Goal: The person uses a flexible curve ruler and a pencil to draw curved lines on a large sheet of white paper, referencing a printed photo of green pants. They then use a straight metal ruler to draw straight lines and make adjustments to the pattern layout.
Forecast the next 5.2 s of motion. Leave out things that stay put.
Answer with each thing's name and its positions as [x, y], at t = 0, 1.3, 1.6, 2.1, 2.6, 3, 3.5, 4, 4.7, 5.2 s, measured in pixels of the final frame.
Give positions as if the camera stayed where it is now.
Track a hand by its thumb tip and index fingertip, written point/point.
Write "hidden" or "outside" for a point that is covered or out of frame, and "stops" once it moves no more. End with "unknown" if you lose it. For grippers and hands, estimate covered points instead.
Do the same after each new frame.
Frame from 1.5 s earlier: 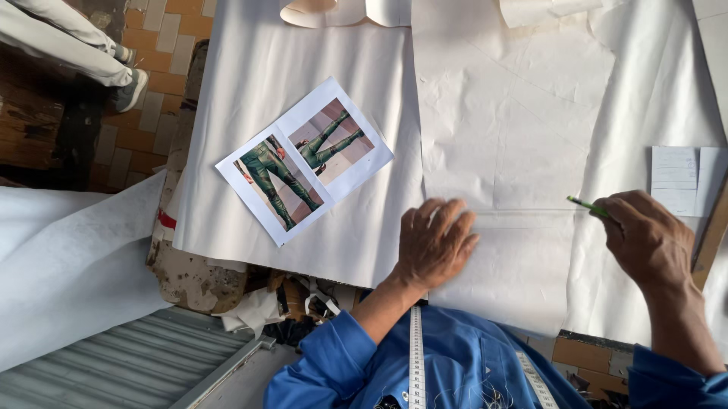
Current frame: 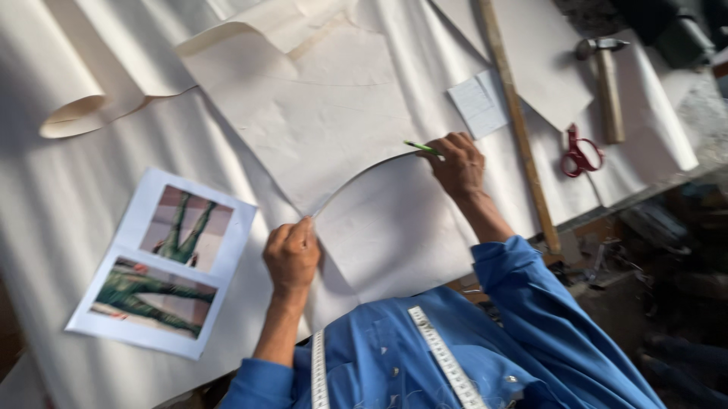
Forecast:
green pencil: [424, 148] [456, 134] [454, 133] [451, 139] [448, 136] [454, 138] [434, 146] [426, 149] [454, 134] [451, 134]
right hand: [424, 151]/[434, 146] [452, 149]/[456, 145] [451, 150]/[454, 146] [456, 153]/[464, 150] [450, 153]/[459, 151] [455, 153]/[465, 150] [425, 152]/[436, 148] [420, 155]/[432, 151] [455, 151]/[462, 147] [453, 150]/[461, 149]

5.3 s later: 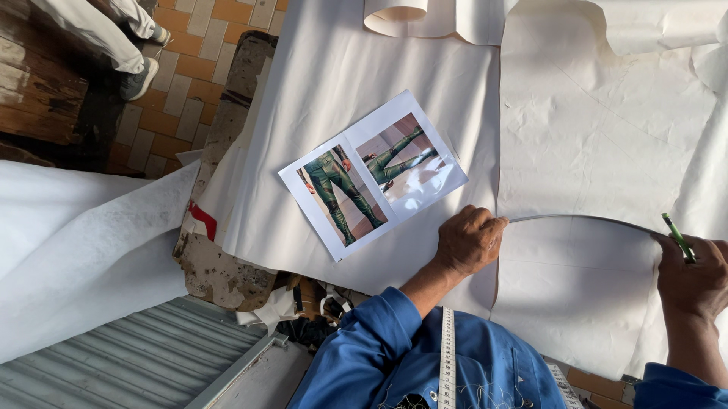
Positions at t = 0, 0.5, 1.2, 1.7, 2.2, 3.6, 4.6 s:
flexible metal ruler: [582, 216] [579, 218] [580, 215] [561, 225] [607, 192] [600, 237] [614, 257]
green pencil: [678, 236] [674, 237] [665, 227] [639, 232] [682, 278] [668, 322] [708, 336]
left hand: [500, 227]/[503, 221] [498, 229]/[501, 225] [494, 223]/[488, 227] [480, 224]/[475, 227] [473, 220]/[470, 200] [539, 247]/[542, 213] [536, 175]/[539, 130]
right hand: [666, 254]/[676, 257] [664, 253]/[676, 257] [658, 243]/[673, 245] [635, 240]/[648, 240] [657, 277]/[662, 278] [642, 320]/[630, 319] [637, 309]/[624, 311]

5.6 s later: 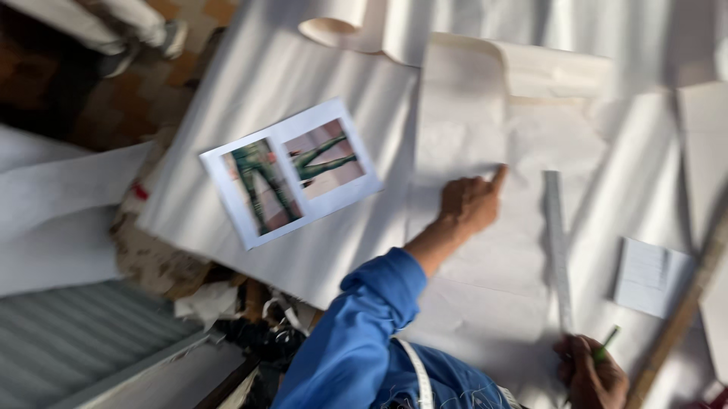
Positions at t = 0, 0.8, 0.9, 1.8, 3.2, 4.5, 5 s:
flexible metal ruler: [559, 257] [574, 244] [580, 248] [492, 235] [506, 222] stops
green pencil: [605, 344] [620, 331] [627, 336] [589, 298] [569, 279] stops
left hand: [488, 196]/[501, 165] [506, 257]/[508, 222] [491, 269]/[494, 237] [413, 234]/[407, 171] [430, 223]/[424, 219] [422, 228]/[425, 221] [424, 227]/[430, 220]
right hand: [578, 331]/[563, 336] [584, 310]/[569, 321] [590, 318]/[576, 328] [570, 291]/[572, 290] [566, 270]/[572, 274] stops

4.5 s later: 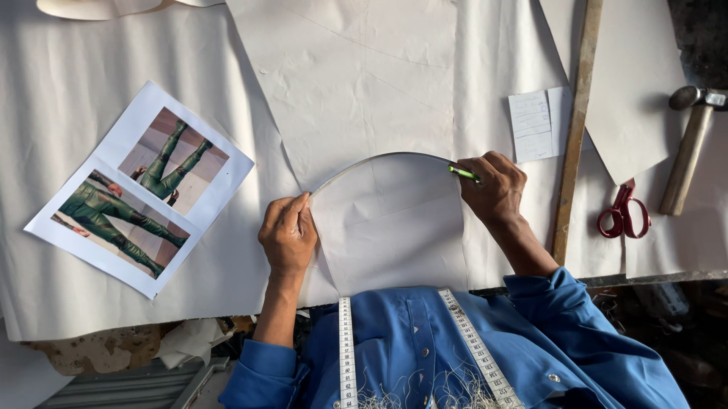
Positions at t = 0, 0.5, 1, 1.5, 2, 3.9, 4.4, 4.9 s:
flexible metal ruler: [381, 155] [386, 153] [385, 154] [374, 162] [388, 142] [333, 132] [334, 132] [367, 140]
green pencil: [464, 173] [465, 174] [461, 172] [457, 171] [482, 143] hidden hidden [457, 136]
left hand: [307, 200]/[305, 192] [309, 198]/[308, 189] [308, 201]/[307, 192] [303, 210]/[304, 201] [316, 201]/[313, 188] [313, 176]/[307, 169] [310, 181]/[306, 170] [308, 192]/[302, 177]
right hand: [460, 165]/[463, 165] [460, 165]/[467, 164] [457, 164]/[464, 165] [452, 164]/[457, 166] [467, 150]/[469, 154] unknown

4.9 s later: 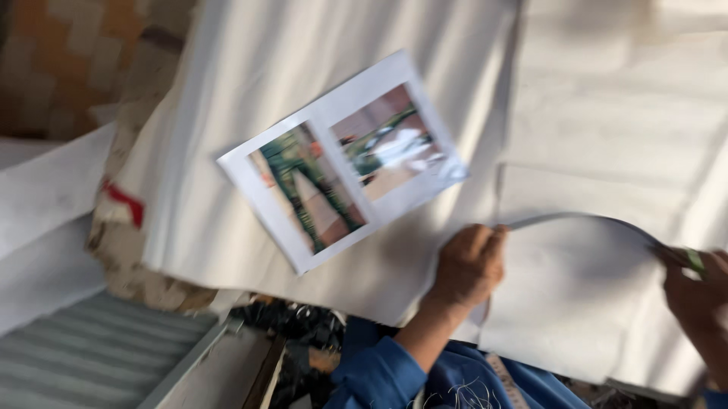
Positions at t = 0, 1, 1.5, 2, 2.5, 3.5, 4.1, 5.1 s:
flexible metal ruler: [582, 215] [636, 225] [631, 229] [611, 230] [615, 236] [593, 234] [589, 238] [596, 249]
green pencil: [692, 260] [714, 276] [707, 279] [685, 281] [678, 285] [656, 284] [659, 280] [666, 303]
left hand: [493, 243]/[500, 228] [516, 237]/[524, 229] [512, 236]/[522, 229] [500, 235]/[513, 229] [498, 240]/[511, 234] [490, 239]/[497, 232] [491, 253]/[502, 245] [489, 249]/[501, 245]
right hand: [652, 261]/[669, 271] [714, 271]/[718, 278] [711, 273]/[714, 284] [683, 277]/[686, 283] [680, 284]/[689, 287] [662, 281]/[666, 289] [665, 286]/[663, 287] [665, 297]/[671, 308]

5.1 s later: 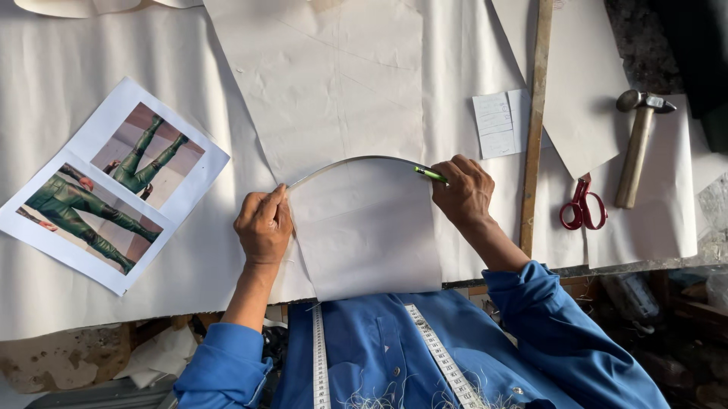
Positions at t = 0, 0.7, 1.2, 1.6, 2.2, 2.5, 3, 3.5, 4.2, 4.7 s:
flexible metal ruler: [356, 158] [381, 153] [377, 173] [373, 193] [406, 170] [385, 145] [411, 171] [409, 210] [399, 216] [410, 216]
green pencil: [431, 174] [436, 172] [383, 236] [430, 251] [497, 163] [471, 117] [504, 176] [456, 270] [437, 280] [470, 157]
left hand: [282, 198]/[281, 189] [300, 187]/[306, 172] [404, 192]/[401, 179] [320, 149]/[306, 127] [289, 182]/[288, 172] [321, 185]/[311, 164] [329, 189]/[314, 162] [387, 183]/[392, 153] [400, 205]/[388, 161] [404, 203]/[391, 161]
right hand: [428, 170]/[436, 175] [452, 172]/[452, 172] [406, 227]/[403, 225] [429, 261]/[427, 250] [491, 172]/[478, 172] [461, 132]/[453, 132] [488, 191]/[483, 196] [441, 277]/[437, 279] [421, 289]/[419, 298] [450, 153]/[444, 151]

